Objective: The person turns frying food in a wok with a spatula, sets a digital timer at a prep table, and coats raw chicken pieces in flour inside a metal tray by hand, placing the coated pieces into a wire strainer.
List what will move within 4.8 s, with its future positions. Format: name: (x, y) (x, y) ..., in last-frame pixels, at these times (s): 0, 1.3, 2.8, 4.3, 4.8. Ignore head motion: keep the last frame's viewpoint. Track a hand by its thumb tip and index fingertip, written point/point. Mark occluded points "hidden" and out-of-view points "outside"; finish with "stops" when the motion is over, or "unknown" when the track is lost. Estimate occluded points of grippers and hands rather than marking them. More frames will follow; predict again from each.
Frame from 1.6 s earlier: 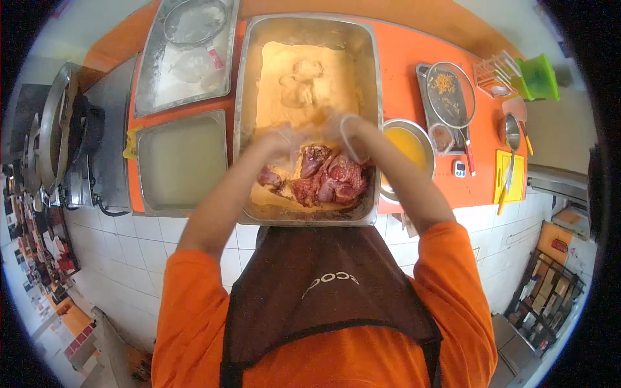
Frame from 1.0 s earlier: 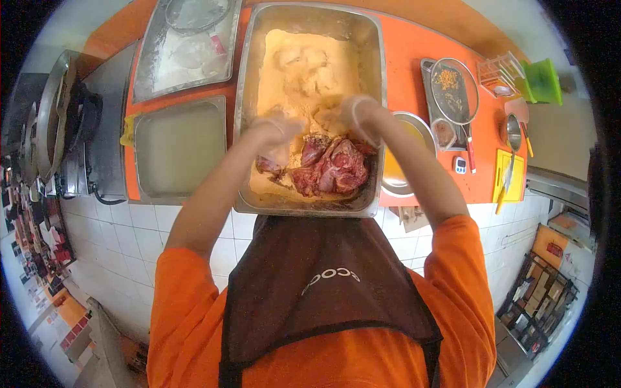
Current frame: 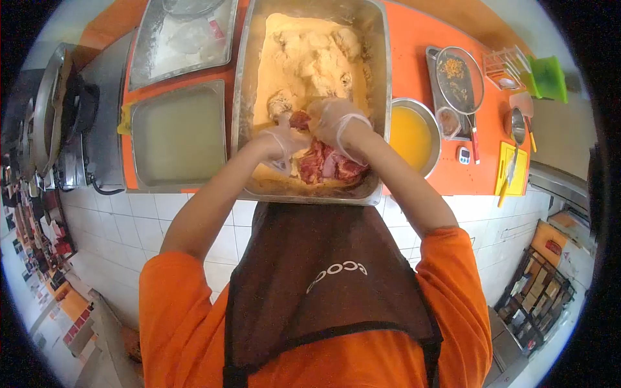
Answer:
raw chicken piece: (345, 167) (345, 167) (330, 164) (330, 148) (330, 148)
left hand: (305, 146)/(287, 120) (319, 70)/(319, 73) (315, 116)/(321, 127) (304, 66)/(285, 66) (294, 62)/(263, 53)
right hand: (313, 120)/(315, 113) (349, 88)/(343, 77) (307, 141)/(312, 133) (330, 62)/(338, 56) (335, 84)/(341, 79)

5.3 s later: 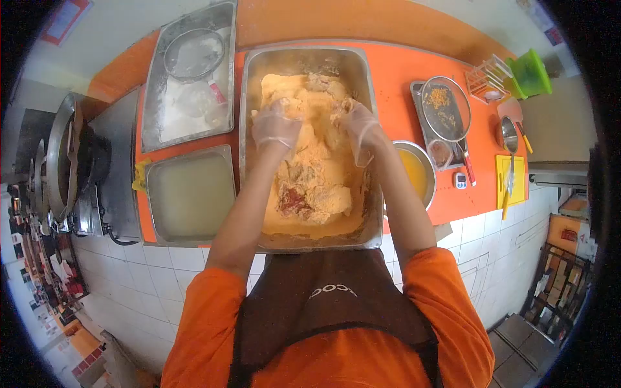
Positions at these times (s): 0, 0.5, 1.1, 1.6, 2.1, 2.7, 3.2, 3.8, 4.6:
raw chicken piece: (340, 112) (316, 135) (321, 128) (323, 125) hidden hidden hidden hidden hidden
left hand: (300, 118)/(283, 106) (313, 134)/(302, 110) (314, 139)/(309, 135) (322, 134)/(317, 138) (301, 131)/(277, 121) (297, 133)/(286, 119) (289, 127)/(275, 112) (301, 175)/(285, 168) (279, 158)/(268, 154)
right hand: (334, 123)/(333, 113) (322, 133)/(321, 125) (324, 135)/(325, 134) (329, 129)/(333, 124) (312, 142)/(320, 125) (336, 150)/(335, 136) (323, 125)/(322, 120) (344, 163)/(340, 160) (319, 198)/(304, 173)

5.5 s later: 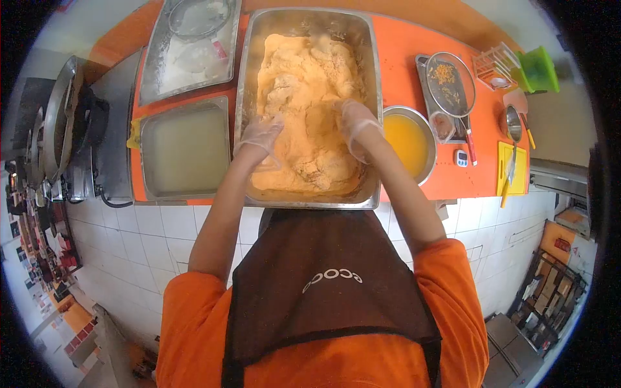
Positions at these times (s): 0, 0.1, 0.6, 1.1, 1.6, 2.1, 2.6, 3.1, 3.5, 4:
raw chicken piece: hidden hidden (312, 119) (314, 115) (306, 115) (313, 104) hidden hidden hidden hidden
left hand: (282, 127)/(267, 117) (284, 133)/(274, 121) (305, 112)/(302, 108) (311, 121)/(299, 107) (310, 122)/(297, 115) (312, 108)/(305, 107) (290, 101)/(268, 87) (296, 121)/(286, 105) (288, 81)/(271, 78) (293, 115)/(285, 107)
right hand: (338, 124)/(333, 116) (330, 125)/(328, 118) (315, 122)/(313, 106) (322, 128)/(325, 124) (320, 129)/(320, 117) (328, 114)/(327, 105) (293, 99)/(295, 87) (306, 139)/(307, 120) (333, 86)/(332, 80) (319, 109)/(320, 85)

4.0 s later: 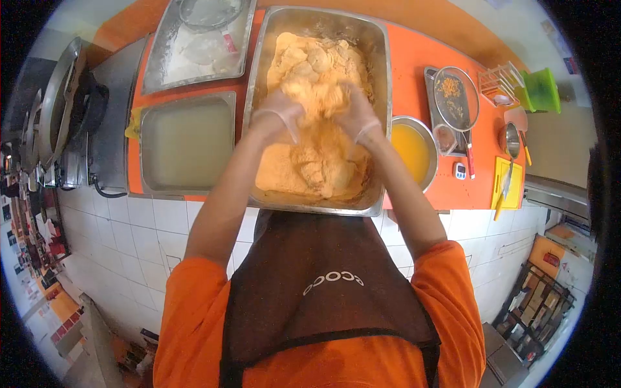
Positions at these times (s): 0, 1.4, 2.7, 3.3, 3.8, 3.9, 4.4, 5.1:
left hand: (303, 117)/(295, 108) (300, 143)/(287, 130) (311, 108)/(319, 98) (325, 125)/(315, 99) (319, 122)/(319, 108) (316, 117)/(314, 110) (315, 140)/(312, 132) (331, 121)/(329, 111)
right hand: (329, 113)/(332, 89) (349, 121)/(344, 109) (350, 86)/(342, 86) (324, 120)/(322, 115) (331, 131)/(335, 122) (330, 137)/(337, 130) (332, 144)/(334, 137) (342, 150)/(344, 141)

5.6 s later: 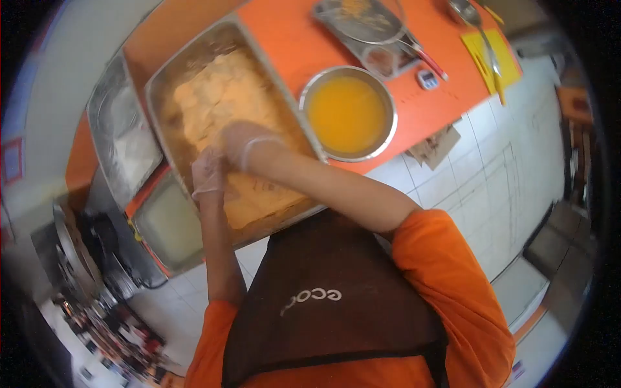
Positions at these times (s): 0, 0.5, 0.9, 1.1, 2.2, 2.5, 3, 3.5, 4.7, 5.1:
raw chicken piece: hidden hidden hidden hidden (216, 190) (227, 178) (232, 188) (236, 181) (226, 187) (239, 194)
left hand: (220, 150)/(221, 148) (232, 158)/(221, 154) (231, 169)/(219, 166) (241, 181)/(229, 175) (213, 181)/(209, 177) (229, 172)/(238, 173) (240, 185)/(242, 173) (241, 188)/(234, 168) (238, 186)/(239, 170) (242, 198)/(241, 185)
right hand: (228, 155)/(231, 148) (251, 159)/(253, 149) (253, 149)/(249, 139) (266, 188)/(261, 177) (243, 183)/(243, 175) (243, 180)/(236, 164) (248, 183)/(244, 162) (249, 180)/(245, 164) (243, 187)/(235, 173) (274, 151)/(277, 143)

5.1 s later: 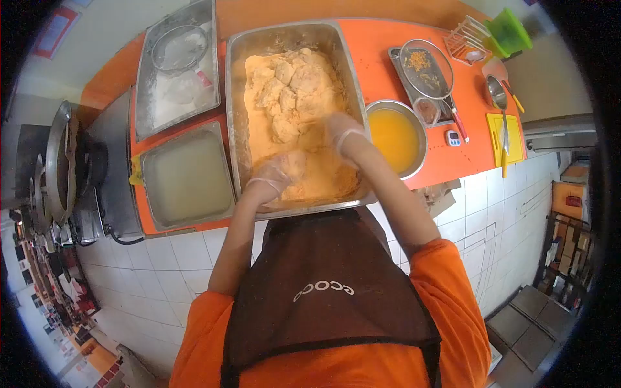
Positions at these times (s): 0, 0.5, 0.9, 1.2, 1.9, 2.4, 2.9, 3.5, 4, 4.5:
raw chicken piece: (293, 165) (289, 166) (289, 166) (289, 166) (280, 158) (297, 149) stops
left hand: (285, 174)/(286, 162) (290, 138)/(281, 119) (290, 131)/(269, 116) (295, 146)/(278, 132) (290, 172)/(283, 159) (265, 129)/(259, 118) (284, 66)/(270, 64) (286, 118)/(275, 102) (250, 103)/(245, 96) (283, 126)/(279, 130)
right hand: (335, 143)/(337, 138) (319, 123)/(321, 116) (302, 145)/(307, 139) (314, 143)/(312, 140) (307, 124)/(296, 109) (282, 63)/(292, 53) (307, 107)/(301, 102) (286, 98)/(293, 95) (255, 104)/(257, 103) (299, 82)/(308, 84)

